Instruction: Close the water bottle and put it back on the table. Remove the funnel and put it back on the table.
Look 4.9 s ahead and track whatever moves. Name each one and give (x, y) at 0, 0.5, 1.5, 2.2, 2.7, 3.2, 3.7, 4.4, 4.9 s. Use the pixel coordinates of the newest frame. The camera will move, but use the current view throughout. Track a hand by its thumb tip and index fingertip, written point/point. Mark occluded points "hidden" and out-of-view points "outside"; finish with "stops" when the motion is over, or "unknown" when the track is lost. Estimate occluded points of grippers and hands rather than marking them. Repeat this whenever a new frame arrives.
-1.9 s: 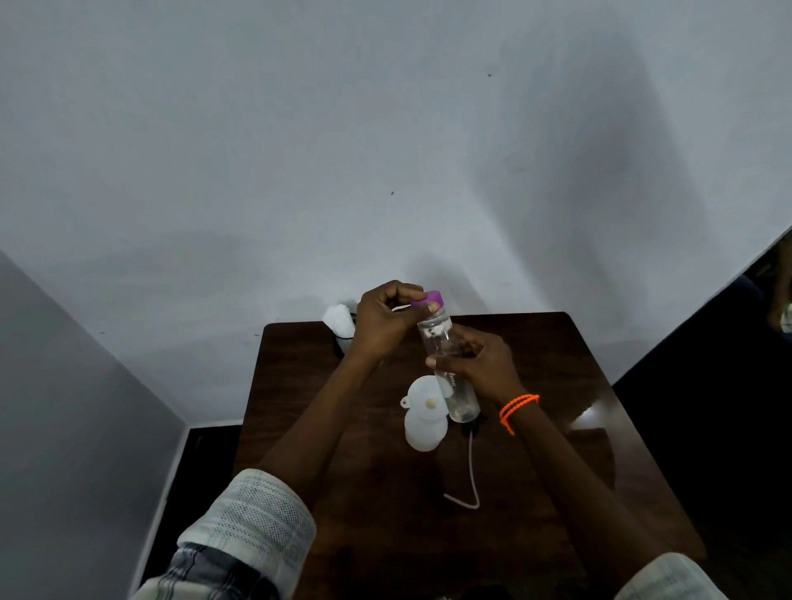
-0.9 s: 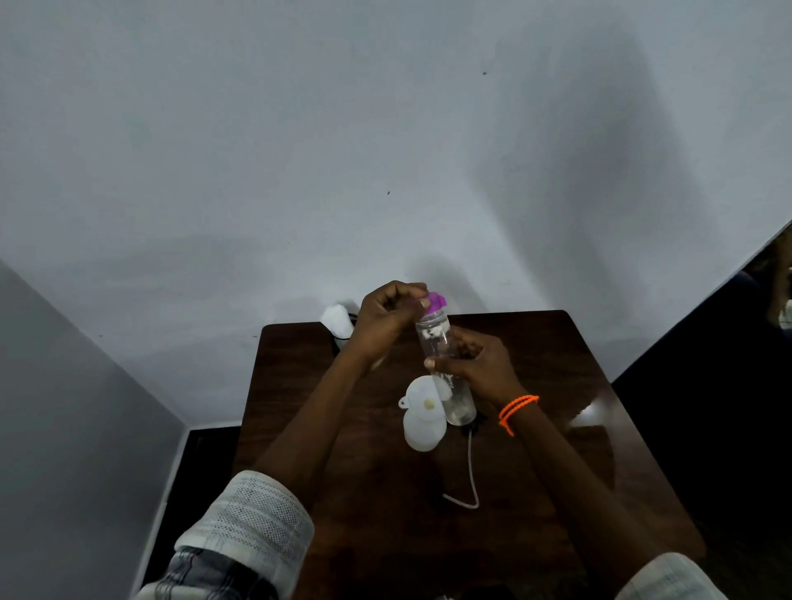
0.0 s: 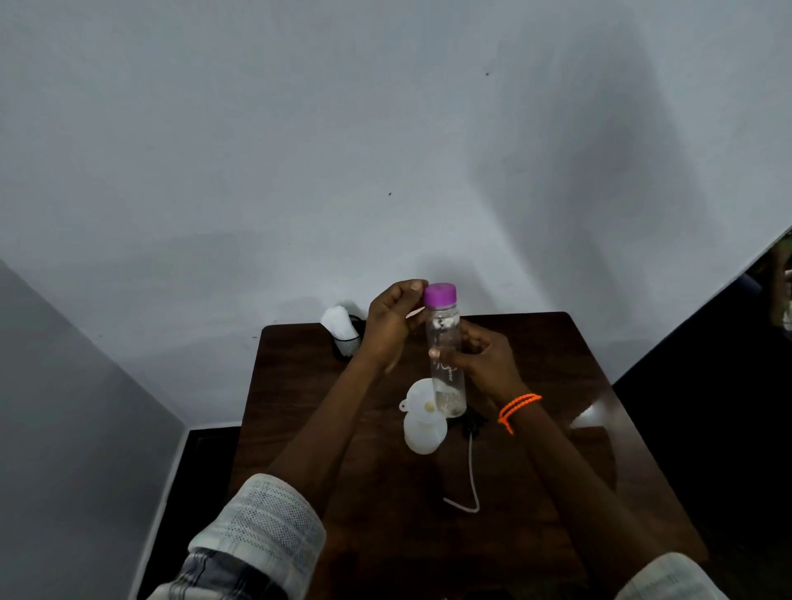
clear plastic water bottle: (447, 360) (440, 357) (430, 351) (426, 341) (412, 324) (402, 326) stops
purple bottle cap: (441, 294) (437, 292) (428, 286) (428, 279) (423, 279) (403, 291) stops
left hand: (422, 291)/(428, 291) (420, 281)/(435, 292) (444, 296)/(436, 285) (418, 273)/(433, 278) (418, 278)/(421, 271) (398, 308)/(405, 311) (393, 308)/(400, 310) (383, 315)/(392, 327) (386, 355)/(391, 369)
right hand: (433, 353)/(439, 331) (428, 351)/(434, 323) (420, 343)/(425, 321) (419, 335)/(421, 308) (411, 327)/(415, 305) (397, 323)/(402, 311) (393, 314)/(401, 307) (401, 332)/(411, 313) (425, 361)/(433, 350)

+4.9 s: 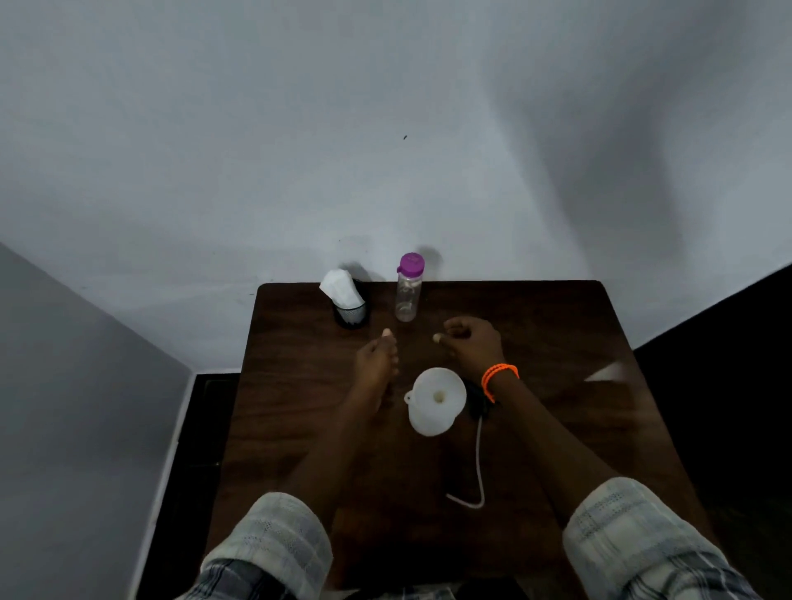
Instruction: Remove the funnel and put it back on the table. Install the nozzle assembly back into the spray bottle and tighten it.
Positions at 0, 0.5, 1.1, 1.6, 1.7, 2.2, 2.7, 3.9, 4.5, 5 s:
white plastic funnel: (438, 393) (440, 392) (440, 389) (441, 391) (441, 390) (446, 351) (439, 339) (444, 317) stops
black spray nozzle with tube: (478, 401) (478, 401) (478, 401) (478, 401) (478, 401) (478, 401) (478, 401) (478, 401) (476, 399) (494, 399)
left hand: (391, 334)/(397, 351) (413, 387)/(416, 392) (412, 384)/(413, 389) (413, 385)/(415, 395) (414, 384)/(416, 393) (417, 340)/(421, 347) (424, 345)/(419, 341) (413, 365)/(414, 359) (442, 441)/(429, 384) (437, 442)/(424, 388)
right hand: (435, 343)/(445, 331) (461, 384)/(462, 376) (464, 383)/(464, 376) (466, 385)/(465, 379) (466, 384)/(464, 379) (472, 355)/(468, 344) (452, 343)/(451, 339) (482, 362)/(486, 352) (469, 407)/(484, 406) (485, 414)/(501, 410)

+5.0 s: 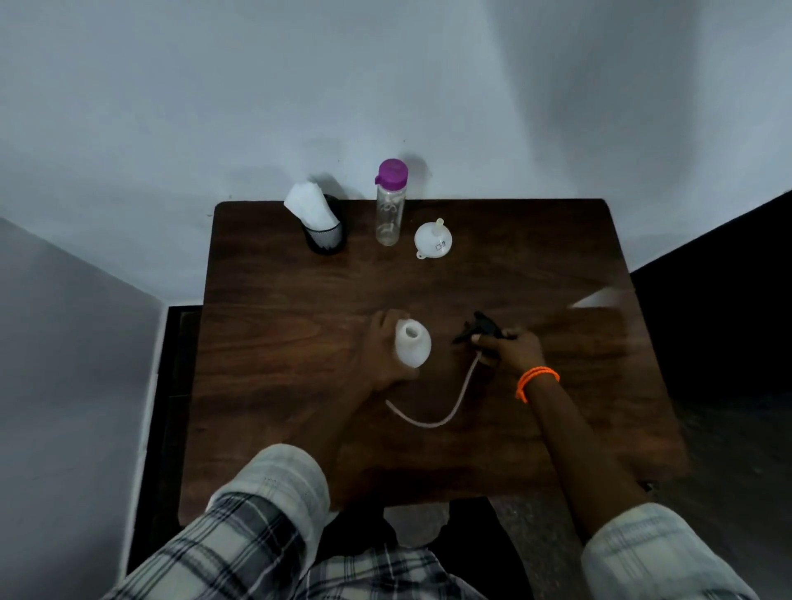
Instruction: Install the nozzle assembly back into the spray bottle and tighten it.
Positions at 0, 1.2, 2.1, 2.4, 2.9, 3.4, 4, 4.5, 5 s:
white spray bottle body: (412, 344) (383, 365) (406, 368) (402, 341) (398, 323) (398, 328) (400, 336) (396, 332) (395, 331)
black spray nozzle with tube: (483, 329) (512, 274) (488, 250) (425, 241) (422, 274) (412, 283) (412, 291) (402, 281) (398, 281)
left hand: (421, 375)/(408, 320) (393, 408)/(376, 346) (414, 414)/(394, 349) (412, 342)/(406, 309) (420, 361)/(379, 304) (413, 341)/(383, 305) (425, 358)/(390, 319) (424, 364)/(380, 314) (425, 362)/(381, 312)
right hand: (473, 346)/(490, 341) (485, 268)/(511, 273) (448, 259)/(509, 245) (387, 278)/(441, 233) (401, 309)/(415, 288) (393, 320)/(407, 295) (371, 323)/(412, 311) (379, 319)/(400, 304) (386, 322)/(394, 295)

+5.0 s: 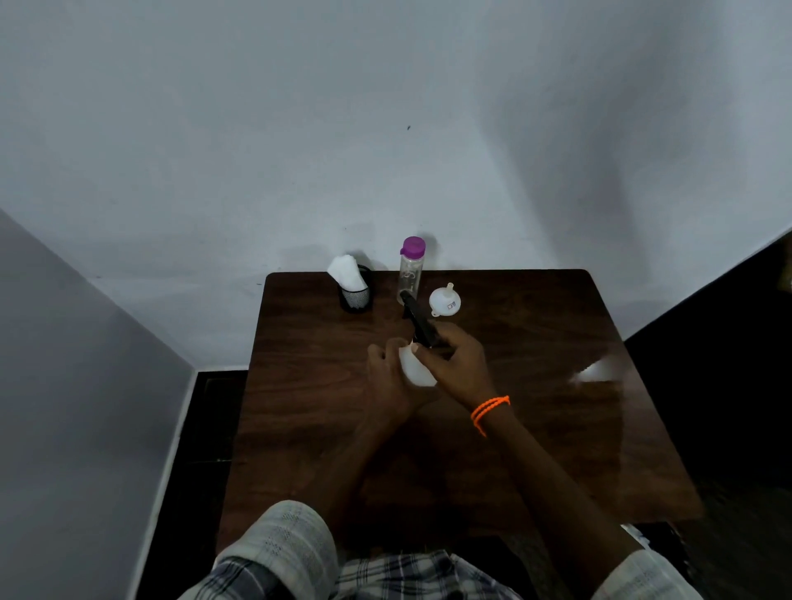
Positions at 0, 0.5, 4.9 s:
white spray bottle body: (417, 367) (415, 367) (433, 487)
black spray nozzle with tube: (421, 322) (418, 322) (426, 403)
right hand: (414, 348)/(420, 328) (414, 350)/(418, 331) (397, 404)/(412, 418)

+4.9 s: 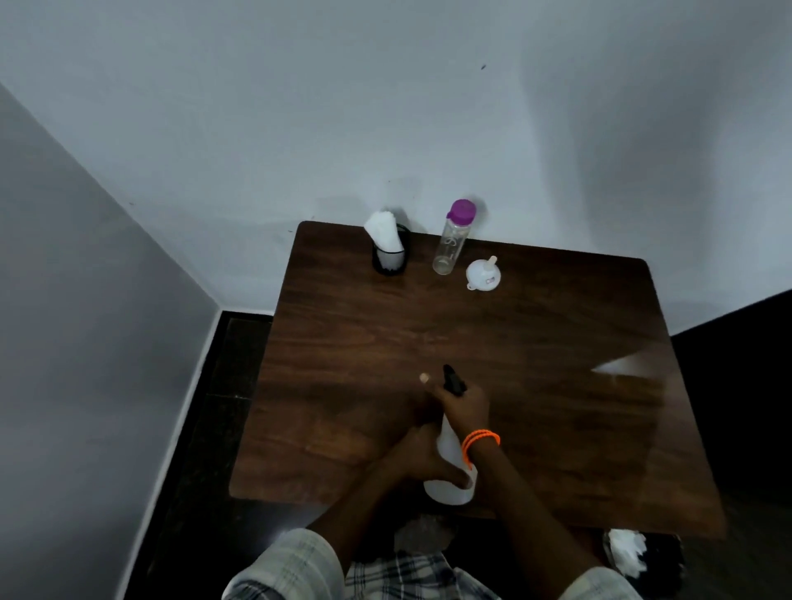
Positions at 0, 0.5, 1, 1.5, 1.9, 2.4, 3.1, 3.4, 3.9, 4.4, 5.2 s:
white spray bottle body: (449, 466) (488, 473) (510, 472) (510, 473) (519, 474) (518, 467) (524, 478) (528, 482) (524, 480) (510, 475) (468, 472)
black spray nozzle with tube: (453, 381) (513, 393) (545, 399) (547, 401) (558, 402) (558, 398) (571, 411) (576, 416) (568, 411) (550, 404) (473, 389)
right hand: (422, 378)/(435, 394) (484, 381)/(492, 402) (518, 384)/(523, 403) (518, 386)/(525, 406) (528, 386)/(537, 409) (527, 381)/(539, 400) (544, 390)/(549, 417) (552, 393)/(553, 425) (541, 391)/(545, 417) (521, 387)/(528, 410) (444, 390)/(453, 399)

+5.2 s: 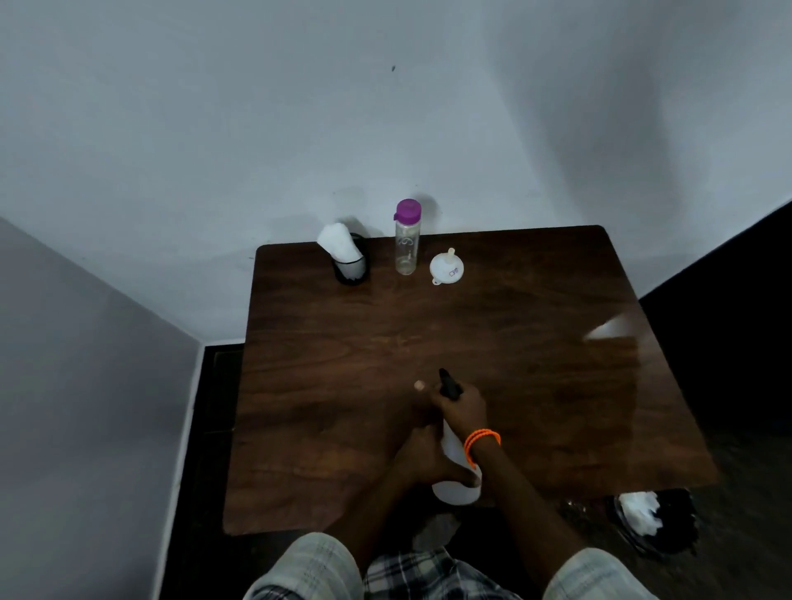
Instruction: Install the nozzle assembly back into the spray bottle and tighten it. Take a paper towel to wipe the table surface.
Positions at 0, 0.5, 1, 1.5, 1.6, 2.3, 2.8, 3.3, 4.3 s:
white spray bottle body: (455, 468) (437, 461) (452, 411) (488, 336) (491, 318) (502, 261) (506, 252) stops
black spray nozzle with tube: (449, 385) (416, 380) (439, 344) (504, 290) (510, 278) (519, 232) (524, 225) (515, 228) (515, 228)
left hand: (478, 482)/(445, 433) (451, 468)/(421, 423) (468, 422)/(438, 382) (497, 355)/(475, 324) (505, 341)/(479, 311) (508, 278)/(486, 266) (512, 266)/(491, 256) (423, 274)/(417, 273) (329, 248)/(325, 244)
right hand: (420, 391)/(432, 398) (387, 392)/(406, 397) (432, 377)/(452, 378) (492, 320)/(499, 305) (500, 306)/(505, 291) (510, 253)/(512, 237) (517, 249)/(515, 230) (470, 294)/(482, 294) (345, 248)/(344, 246)

